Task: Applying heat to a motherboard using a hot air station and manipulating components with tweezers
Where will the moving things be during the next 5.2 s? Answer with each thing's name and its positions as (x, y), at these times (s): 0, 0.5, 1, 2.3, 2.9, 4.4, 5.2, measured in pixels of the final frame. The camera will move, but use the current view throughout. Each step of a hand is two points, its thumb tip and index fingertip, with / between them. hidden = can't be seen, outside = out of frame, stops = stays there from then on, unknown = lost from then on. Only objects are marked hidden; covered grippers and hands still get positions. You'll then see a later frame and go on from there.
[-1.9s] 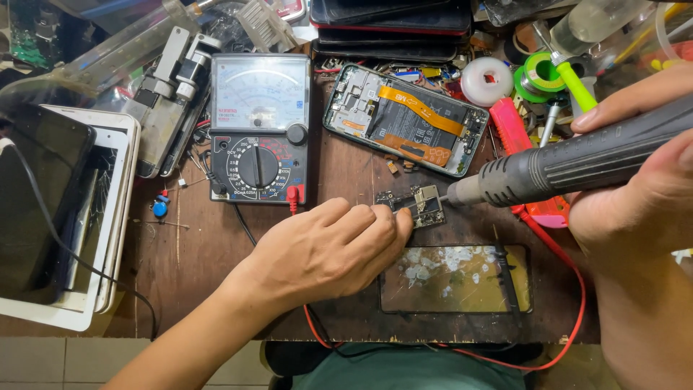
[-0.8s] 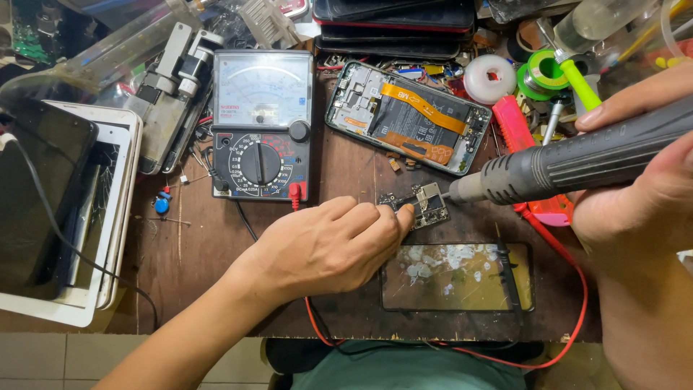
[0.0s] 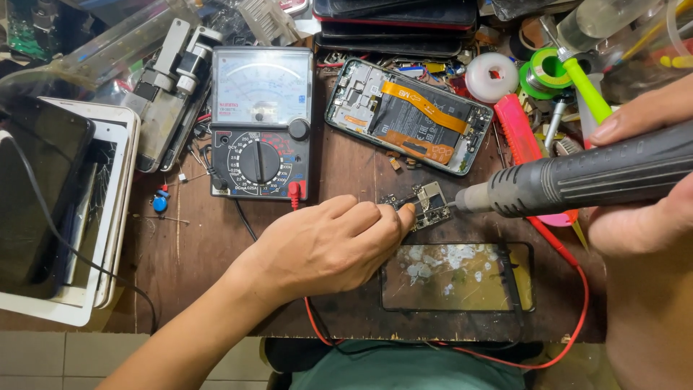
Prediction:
dark gray hot air gun: (576, 180) (575, 180) (576, 175) (577, 176) (575, 174) (590, 176) (627, 174)
metal tweezers: hidden hidden hidden hidden hidden (369, 221) (411, 198)
left hand: (401, 231)/(412, 208) (402, 232)/(411, 207) (401, 233)/(410, 206) (401, 226)/(407, 205) (407, 228)/(415, 207) (352, 238)/(373, 225) (411, 207)/(419, 203)

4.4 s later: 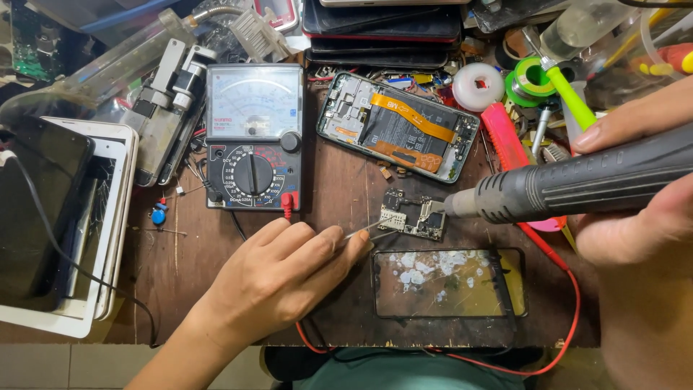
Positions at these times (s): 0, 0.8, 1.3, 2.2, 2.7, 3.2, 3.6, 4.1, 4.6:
dark gray hot air gun: (572, 184) (603, 182) (599, 185) (589, 185) (588, 184) (587, 184) (588, 185) (591, 184) (586, 188)
metal tweezers: (361, 231) (400, 208) (403, 212) (405, 211) (405, 212) (407, 212) hidden hidden hidden
left hand: (344, 247)/(364, 235) (400, 216)/(407, 213) (402, 223)/(406, 221) (401, 223)/(409, 215) (400, 221)/(409, 215) (403, 224)/(413, 216) (402, 235)/(410, 216) (406, 241)/(414, 220) (411, 248)/(417, 221)
right hand: outside/(590, 151) outside/(596, 152) outside/(588, 159) outside/(581, 158) outside/(571, 159) (689, 189)/(568, 160) outside/(572, 158) outside/(585, 155) outside/(582, 156)

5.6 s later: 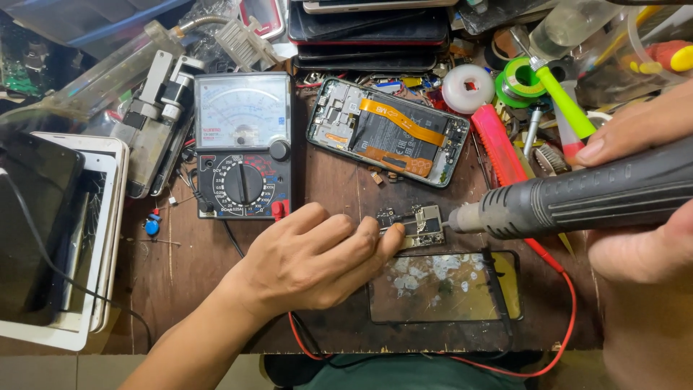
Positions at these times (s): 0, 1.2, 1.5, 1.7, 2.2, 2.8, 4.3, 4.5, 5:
dark gray hot air gun: (572, 200) (565, 195) (565, 197) (566, 195) (567, 195) (567, 196) (566, 190) (564, 187) (556, 188)
left hand: (392, 239)/(399, 225) (390, 233)/(395, 226) (391, 233)/(394, 228) (393, 233)/(396, 228) (396, 240)/(401, 237) stops
right hand: outside/(583, 160) outside/(586, 157) (692, 209)/(586, 156) outside/(590, 156) (689, 209)/(589, 153) outside/(591, 157) (685, 196)/(584, 150) (682, 190)/(584, 147) (684, 196)/(568, 151)

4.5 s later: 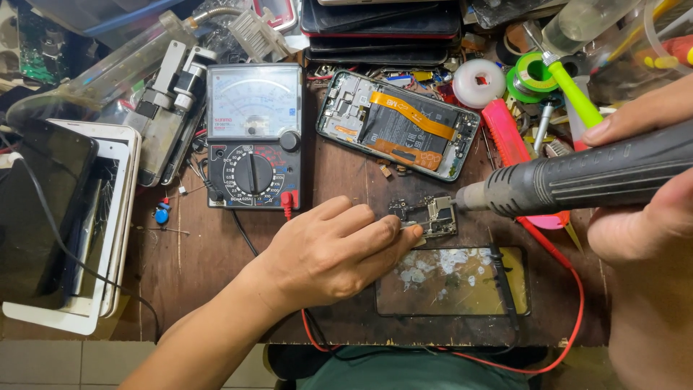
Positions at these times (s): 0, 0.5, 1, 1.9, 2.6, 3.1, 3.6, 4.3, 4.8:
dark gray hot air gun: (576, 179) (569, 178) (573, 178) (576, 192) (570, 187) (562, 196) (560, 195) (554, 188) (548, 203)
small phone motherboard: (426, 218) (425, 218) (426, 217) (427, 216) (417, 219) (417, 219) (419, 222) (404, 221) (396, 222)
metal tweezers: (406, 224) (407, 223) (407, 223) (408, 223) (385, 199) (391, 287) (378, 272) (362, 260) (366, 175)
left hand: (412, 233)/(414, 229) (411, 232)/(414, 230) (409, 234)/(417, 228) (413, 231)/(411, 230) (378, 209)/(378, 197) (378, 243)/(372, 241) (393, 241)/(397, 210) (371, 216)/(378, 204) (356, 203)/(360, 145)
right hand: outside/(597, 140) outside/(581, 143) outside/(601, 139) outside/(596, 155) outside/(616, 148) (685, 211)/(582, 164) outside/(613, 155) (692, 227)/(612, 152) (679, 213)/(592, 161)

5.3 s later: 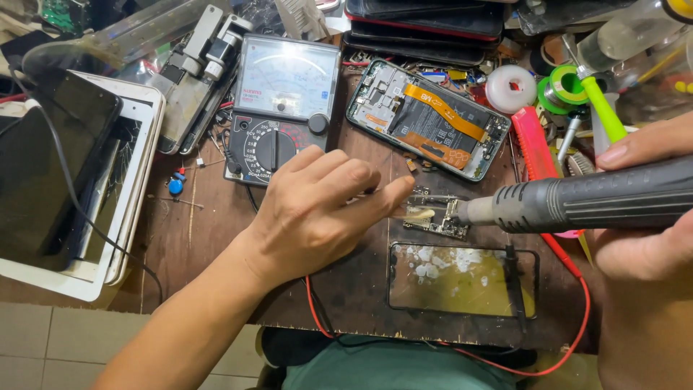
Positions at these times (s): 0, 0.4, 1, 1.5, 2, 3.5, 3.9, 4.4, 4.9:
dark gray hot air gun: (578, 203) (591, 208) (607, 209) (606, 204) (610, 199) (593, 211) (589, 210) (585, 212) (583, 211)
small phone motherboard: (436, 213) (445, 213) (446, 212) (445, 203) (447, 203) (452, 206) (447, 202) stops
metal tweezers: (375, 193) (399, 221) (401, 235) (390, 222) (409, 218) stops
left hand: (402, 192)/(411, 180) (405, 228)/(422, 214) (408, 241)/(420, 227) (391, 229)/(407, 214) (413, 222)/(422, 209) (398, 234)/(410, 222) (397, 240)/(409, 222) (401, 241)/(409, 223) (405, 240)/(408, 223)
right hand: outside/(616, 170) outside/(608, 176) outside/(590, 183) outside/(610, 184) outside/(624, 188) outside/(604, 189) outside/(599, 191) outside/(598, 181) outside/(598, 179)

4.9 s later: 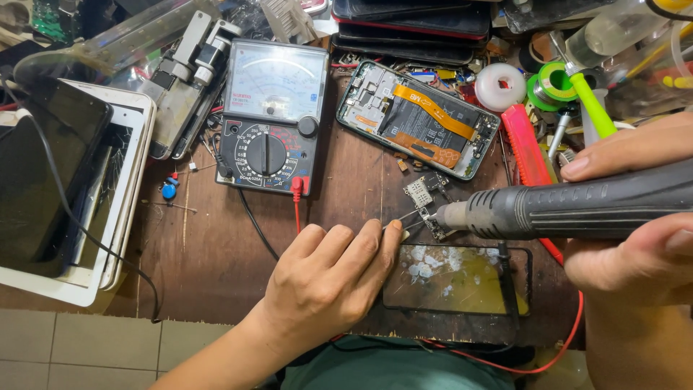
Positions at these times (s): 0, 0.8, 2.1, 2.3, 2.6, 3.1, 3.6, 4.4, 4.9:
left hand: (392, 241)/(395, 224) (398, 235)/(395, 220) (401, 229)/(397, 218) (400, 229)/(397, 218) (397, 231)/(394, 219) (393, 237)/(396, 220) (402, 245)/(400, 227) (402, 256)/(401, 235) (401, 259)/(401, 237)

